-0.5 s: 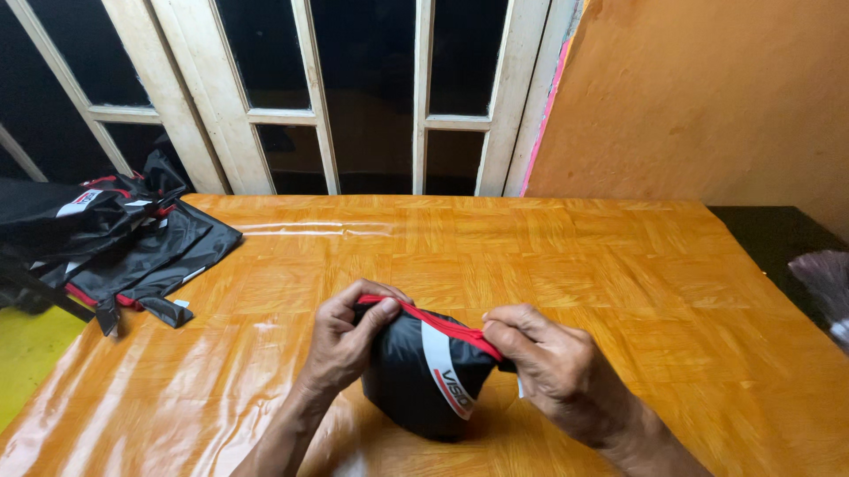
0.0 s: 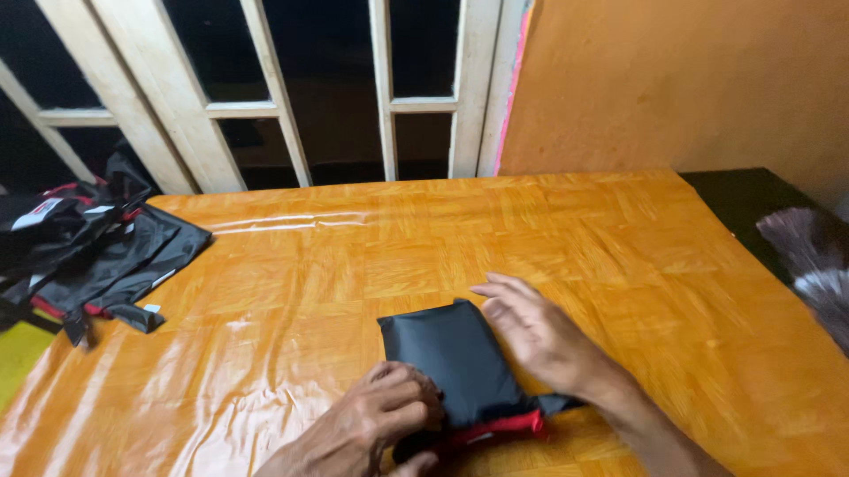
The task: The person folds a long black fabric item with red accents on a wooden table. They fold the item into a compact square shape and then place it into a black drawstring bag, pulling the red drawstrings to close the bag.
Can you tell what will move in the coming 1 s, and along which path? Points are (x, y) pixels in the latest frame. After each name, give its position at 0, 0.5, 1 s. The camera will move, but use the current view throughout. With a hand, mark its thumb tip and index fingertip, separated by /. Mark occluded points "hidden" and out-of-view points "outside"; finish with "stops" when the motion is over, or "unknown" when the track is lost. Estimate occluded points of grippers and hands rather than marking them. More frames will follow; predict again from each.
black pouch with red trim: (454, 371) (448, 369) (450, 396)
left hand: (442, 460)/(441, 417) (469, 417)/(449, 344) (356, 349)/(390, 326)
right hand: (489, 314)/(471, 304) (436, 335)/(457, 308) (450, 349)/(440, 321)

